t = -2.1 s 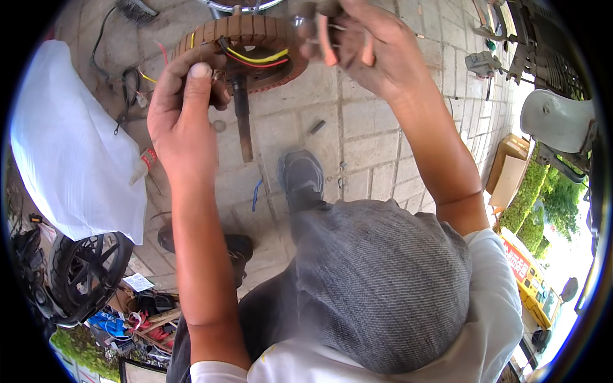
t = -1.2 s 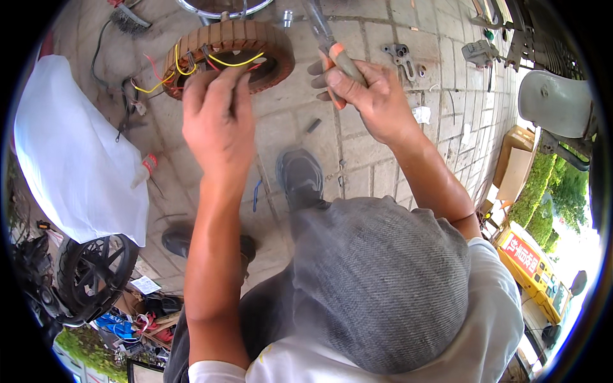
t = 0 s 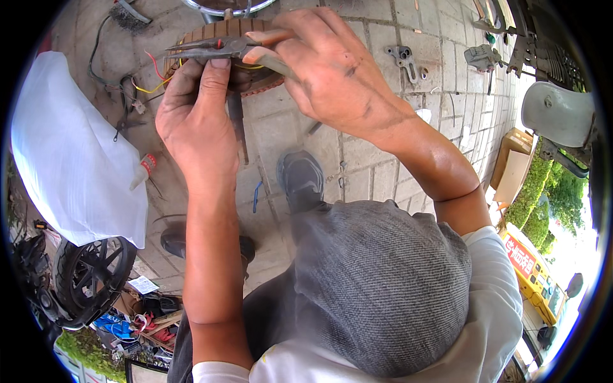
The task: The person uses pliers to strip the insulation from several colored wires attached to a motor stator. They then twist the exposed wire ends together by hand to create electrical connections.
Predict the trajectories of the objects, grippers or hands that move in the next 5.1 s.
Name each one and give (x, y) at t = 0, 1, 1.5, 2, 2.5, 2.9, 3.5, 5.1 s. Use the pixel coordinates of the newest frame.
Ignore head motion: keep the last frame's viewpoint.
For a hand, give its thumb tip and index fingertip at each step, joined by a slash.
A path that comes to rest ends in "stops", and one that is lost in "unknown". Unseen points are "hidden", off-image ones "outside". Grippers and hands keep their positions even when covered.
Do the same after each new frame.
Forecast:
orange-handled needle-nose pliers: (244, 48) (342, 24) (343, 60) (282, 59) (260, 52) (254, 56) (255, 54) (261, 55)
thick red stator wire: (218, 45) (221, 60) (209, 44) stops
thick yellow stator wire: (249, 66) (249, 66) (247, 62) (203, 28) (227, 27) (231, 28) (248, 30) (237, 41)
left hand: (220, 59)/(223, 50) (216, 70)/(210, 56) (261, 74)/(254, 51) (220, 57)/(235, 54) (227, 64)/(240, 58) (224, 61)/(235, 53) (229, 58)/(240, 58) (233, 55)/(239, 61)
right hand: (282, 68)/(273, 46) (347, 34)/(312, 18) (348, 95)/(329, 73) (317, 88)/(295, 61) (312, 76)/(282, 52) (302, 81)/(270, 58) (301, 83)/(271, 57) (303, 89)/(275, 55)

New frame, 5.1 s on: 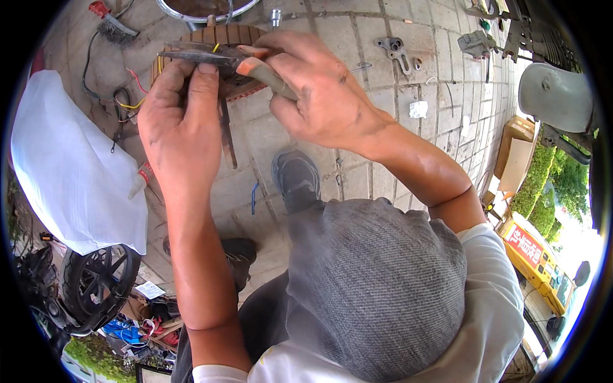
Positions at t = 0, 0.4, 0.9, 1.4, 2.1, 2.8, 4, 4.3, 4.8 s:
orange-handled needle-nose pliers: (238, 60) (237, 62) (235, 65) (345, 69) (256, 99) (246, 96) (246, 97) (244, 95) (227, 84)
thick yellow stator wire: (216, 48) (216, 49) (202, 61) stops
left hand: (208, 64)/(216, 68) (208, 59)/(219, 60) (192, 67)/(204, 64) (123, 161)/(137, 131) (189, 96)/(178, 93) (192, 90)/(188, 88) (198, 86)/(193, 73) (200, 84)/(200, 76) (194, 81)/(196, 76)
right hand: (283, 90)/(250, 58) (273, 98)/(249, 66) (278, 105)/(251, 109) (354, 96)/(332, 80) (291, 120)/(273, 100) (274, 118)/(259, 96) (272, 120)/(256, 97) (270, 118)/(258, 95) (255, 108)/(248, 88)

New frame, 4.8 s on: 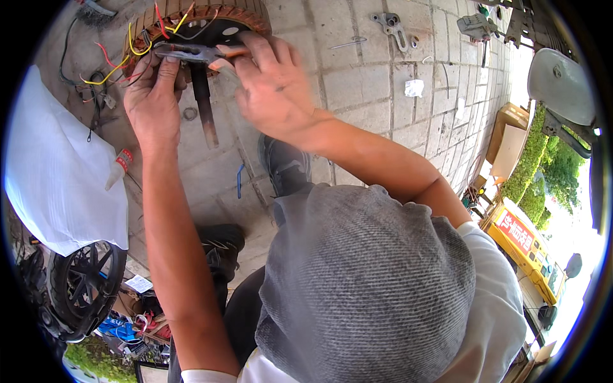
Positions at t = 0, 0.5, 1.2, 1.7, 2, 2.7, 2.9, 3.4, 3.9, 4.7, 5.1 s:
orange-handled needle-nose pliers: (209, 55) (199, 56) (193, 56) (193, 56) (194, 55) (200, 54) (200, 54) (220, 59) (324, 102) (320, 94) (320, 94)
thin red wire: (107, 57) (107, 57) (107, 57) (107, 57) (107, 57) (107, 57) (107, 57) (107, 57) (107, 57) (113, 60) (133, 70)
left hand: (172, 53)/(174, 48) (173, 55)/(177, 51) (174, 58)/(175, 55) (174, 57)/(175, 57) (174, 56)/(176, 60) (172, 54)/(175, 51) (171, 55)/(171, 51) (168, 59)/(171, 56) (176, 90)/(179, 88) (99, 67)/(116, 47) (108, 100)/(121, 80)
right hand: (239, 79)/(232, 58) (230, 85)/(219, 58) (214, 79)/(208, 52) (214, 80)/(208, 51) (214, 77)/(208, 53) (231, 82)/(206, 54) (234, 83)/(207, 53) (262, 89)/(234, 70) (345, 122)/(334, 104) (161, 76)/(163, 83) (157, 62)/(154, 76)

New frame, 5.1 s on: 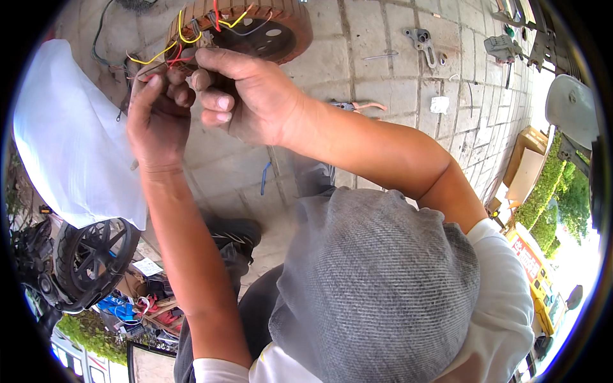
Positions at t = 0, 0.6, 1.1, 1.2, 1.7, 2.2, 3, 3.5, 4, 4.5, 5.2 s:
thick red stator wire: (216, 14) (216, 14) (216, 14) (216, 14) (217, 30) (218, 45) (219, 44) (220, 40) (213, 45) (215, 43) (220, 54)
thin red wire: (176, 57) (184, 55) (189, 51) (188, 51) (190, 49) (190, 50) (192, 50) (189, 45) (189, 52) (191, 53) (198, 59)
thin red wire: (184, 60) (194, 70) (200, 86) (200, 81) (203, 53) hidden hidden hidden (207, 77) (208, 71) (211, 61)
left hand: (148, 82)/(162, 65) (176, 73)/(187, 61) (188, 62)/(201, 55) (188, 62)/(203, 53) (198, 63)/(208, 59) (198, 61)/(217, 56) (212, 54)/(231, 56) (213, 49)/(228, 53) (195, 57)/(223, 61) (198, 59)/(220, 66) (197, 68)/(226, 70)
right hand: (204, 53)/(200, 66) (209, 55)/(208, 63) (206, 77)/(205, 82) (206, 80)/(206, 85) (229, 5)/outside (234, 101)/(231, 88) (251, 106)/(255, 101) (242, 88)/(244, 95) (218, 93)/(213, 99) (215, 92)/(208, 100) (217, 87)/(208, 94)

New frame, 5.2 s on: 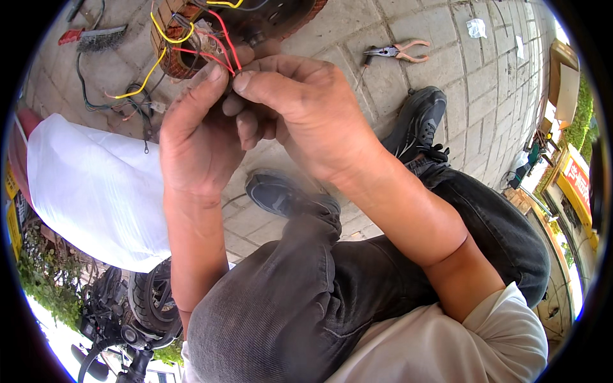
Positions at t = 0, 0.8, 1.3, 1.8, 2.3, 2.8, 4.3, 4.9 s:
orange-handled needle-nose pliers: (398, 52) (398, 52) (398, 52) (396, 51) (394, 51) (396, 68) (296, 150) (318, 71)
thick red stator wire: (228, 38) (229, 37) (231, 22) stops
thin red wire: (203, 55) (203, 54) (202, 54) (197, 63) (186, 55) (186, 54) (187, 64) (187, 64)
thin red wire: (221, 50) (213, 45) (212, 43) (209, 58) (210, 57) (215, 53) (215, 51) (219, 60)
left hand: (206, 65)/(244, 53) (200, 62)/(256, 49) (207, 66)/(244, 41) (178, 85)/(197, 57) (200, 82)/(196, 60) (210, 85)/(205, 67) (235, 149)/(231, 139) (222, 76)/(202, 48)
right hand: (244, 76)/(236, 89) (241, 77)/(233, 88) (236, 106)/(255, 75) (357, 33)/(366, 35) (407, 58)/(403, 30) (404, 90)/(411, 81) (345, 148)/(333, 130) (364, 95)/(336, 70)

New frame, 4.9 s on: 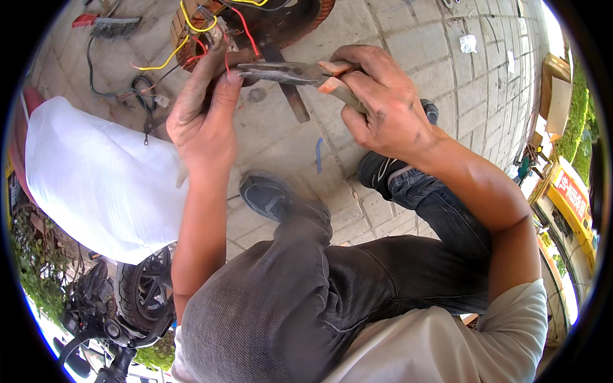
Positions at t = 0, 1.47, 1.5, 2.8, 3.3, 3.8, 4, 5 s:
orange-handled needle-nose pliers: (318, 76) (272, 39) (271, 39) (267, 34) (265, 33) (275, 39) (301, 53) (287, 95)
left hand: (233, 71)/(217, 44) (234, 49)/(241, 43) (234, 47)/(242, 44) (224, 48)/(228, 37) (227, 43)/(234, 40) (229, 50)/(235, 49) (231, 59)/(236, 49) (197, 73)/(199, 59)
right hand: (359, 99)/(335, 74) (284, 66)/(286, 41) (284, 65)/(285, 41) (277, 58)/(277, 30) (287, 55)/(273, 36) (327, 78)/(289, 63) (331, 95)/(301, 83) (339, 115)/(311, 93)

